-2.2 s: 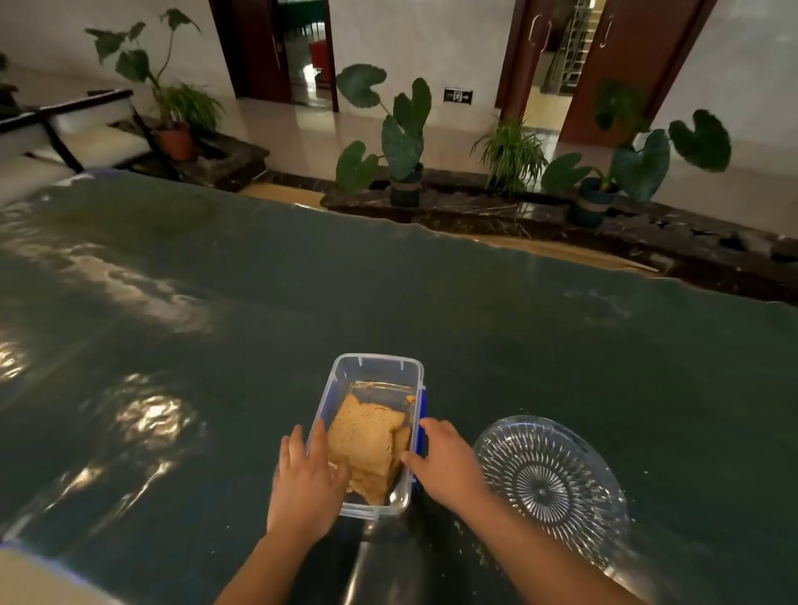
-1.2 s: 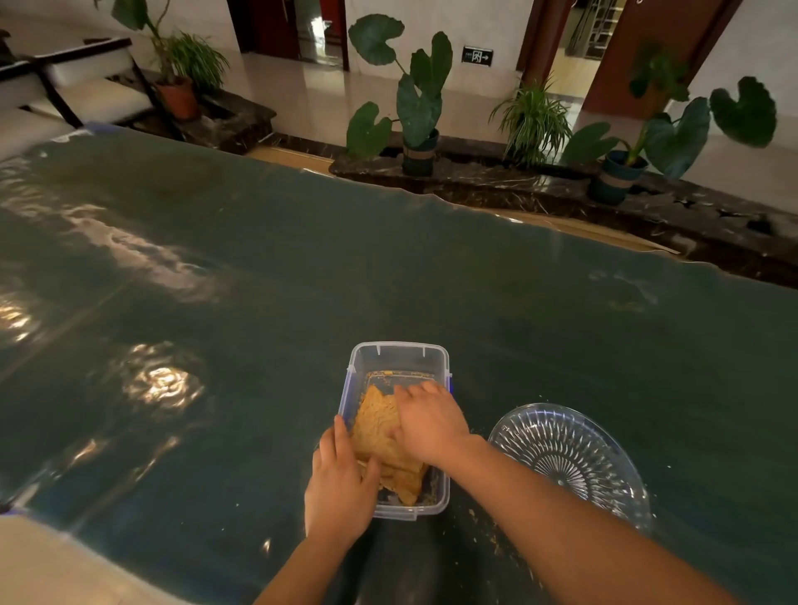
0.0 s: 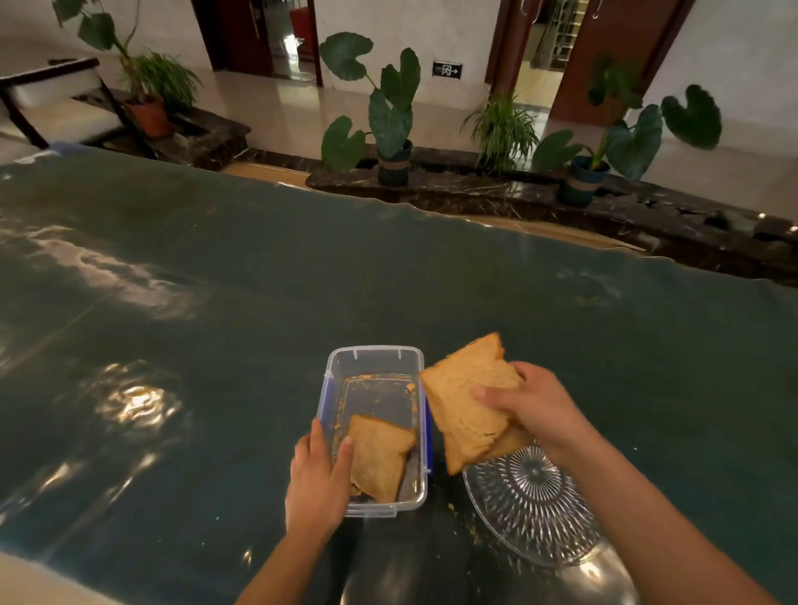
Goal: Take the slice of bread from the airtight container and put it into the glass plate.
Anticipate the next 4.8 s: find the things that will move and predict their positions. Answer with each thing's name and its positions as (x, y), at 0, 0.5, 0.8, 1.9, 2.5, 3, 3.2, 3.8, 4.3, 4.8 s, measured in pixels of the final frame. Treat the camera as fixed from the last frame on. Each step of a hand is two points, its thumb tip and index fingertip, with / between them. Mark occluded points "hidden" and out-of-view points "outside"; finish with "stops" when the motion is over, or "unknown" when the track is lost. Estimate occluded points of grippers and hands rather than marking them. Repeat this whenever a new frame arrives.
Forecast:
clear plastic container with blue clips: (373, 428) (374, 426) (373, 428) (374, 429) (374, 428) (375, 429) (374, 428) (375, 427) (367, 426) (336, 382)
bread slice: (471, 394) (544, 458) (530, 466) (532, 451) stops
bread slice: (501, 443) (558, 506) (526, 512) hidden hidden hidden hidden (512, 509) stops
cracked bread slice: (378, 457) (378, 457) (378, 457) (371, 463) (372, 461) (390, 425) (453, 413) (558, 476) (559, 479) (547, 475)
left hand: (348, 436)/(317, 416) (360, 441)/(321, 419) (359, 446)/(320, 420) (359, 448)/(319, 421) (362, 449)/(321, 421) (366, 451)/(323, 420) (370, 458)/(328, 426) (417, 481)/(381, 433) (414, 492)/(407, 453) (340, 462)/(349, 417)
right hand: (473, 396)/(484, 379) (543, 459)/(554, 448) (540, 467)/(555, 454) (372, 446)/(379, 412) (367, 446)/(375, 418) (390, 408)/(406, 383) (450, 395)/(471, 375) (563, 468)/(579, 456) (557, 468)/(573, 448) (548, 464)/(564, 441)

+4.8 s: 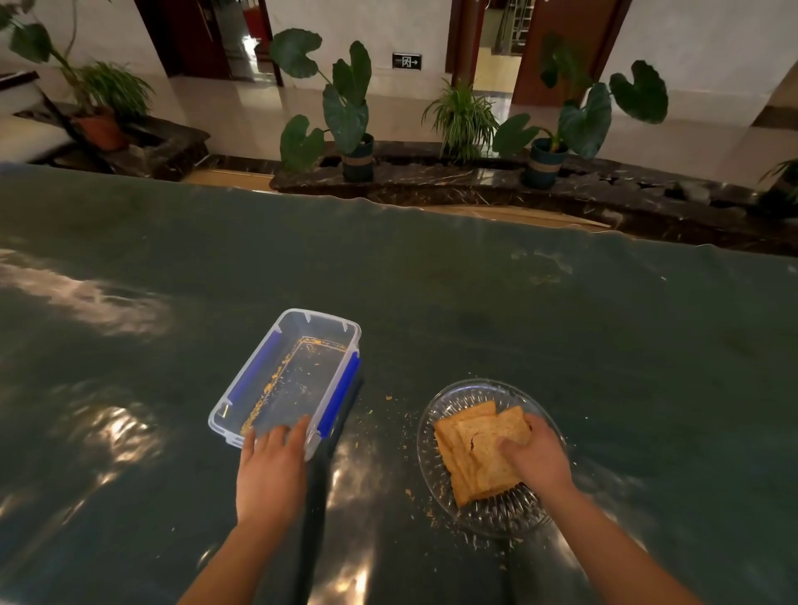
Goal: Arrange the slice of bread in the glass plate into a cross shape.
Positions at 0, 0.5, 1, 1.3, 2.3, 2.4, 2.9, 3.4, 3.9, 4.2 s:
bread slice: (458, 423) (458, 423) (458, 423) (458, 423) (458, 423) (458, 423) (500, 431) (502, 413) (491, 411) (496, 407)
cracked bread slice: (493, 450) (497, 449) (513, 460) (513, 463) (512, 484) (515, 485) (525, 486) stops
left hand: (292, 459)/(300, 415) (457, 476)/(456, 439) (478, 474)/(477, 435) (466, 457)/(471, 433) (452, 449)/(463, 444) (451, 449)/(460, 442) (451, 449)/(464, 438) (455, 450)/(467, 428) (474, 439)/(475, 433) (472, 430)/(471, 416)
right hand: (499, 441)/(515, 417) (512, 442)/(526, 431) (527, 473)/(540, 457) (529, 471)/(544, 456) (522, 479)/(537, 456) (529, 458)/(541, 442) (517, 430)/(518, 420) (519, 407)/(525, 399) (507, 410)/(515, 397) (514, 418)/(522, 412)

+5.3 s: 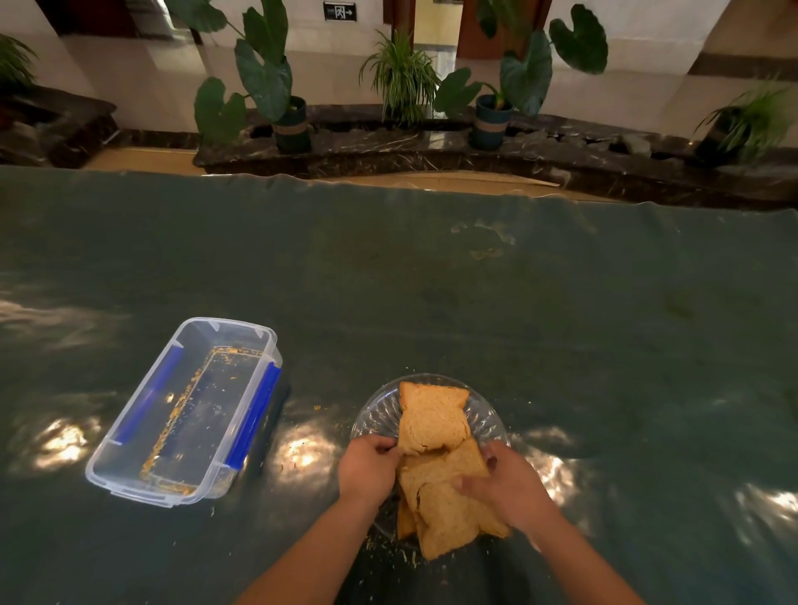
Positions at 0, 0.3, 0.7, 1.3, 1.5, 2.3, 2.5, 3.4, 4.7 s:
bread slice: (434, 417) (434, 414) (433, 409) (423, 397) (430, 405) stops
cracked bread slice: (459, 506) (459, 505) (461, 503) (461, 503) (461, 503) (461, 503) (457, 504) (459, 492) (471, 453)
bread slice: (415, 474) (415, 474) (415, 474) (415, 474) (415, 474) (415, 474) (408, 479) (410, 502) (389, 455)
left hand: (404, 449)/(402, 443) (418, 442)/(415, 454) (413, 440)/(408, 438) (394, 440)/(401, 447) (396, 439)/(401, 429) (383, 451)/(389, 436) (388, 474)/(401, 463) (406, 472)/(405, 459) (398, 511)/(406, 493)
right hand: (453, 484)/(472, 468) (454, 464)/(466, 456) (451, 421)/(468, 424) (454, 420)/(448, 404) (460, 429)/(456, 412) (472, 425)/(477, 426) (473, 459)/(490, 467) (471, 471)/(485, 468) (456, 521)/(463, 479)

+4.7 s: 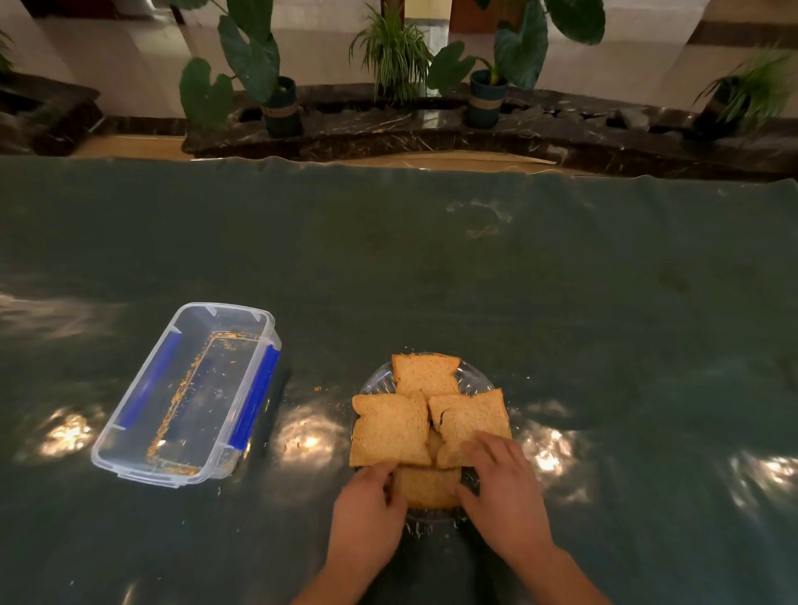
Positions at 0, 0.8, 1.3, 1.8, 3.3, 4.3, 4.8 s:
left hand: (401, 484)/(408, 467) (407, 482)/(407, 454) (405, 488)/(401, 453) (406, 490)/(406, 458) (355, 425)/(362, 401) (396, 476)/(368, 414) (384, 471)/(367, 412)
right hand: (458, 493)/(463, 452) (482, 481)/(493, 454) (489, 455)/(497, 431) (494, 456)/(493, 432) (503, 439)/(500, 415) (494, 429)/(497, 403) (494, 433)/(496, 407)

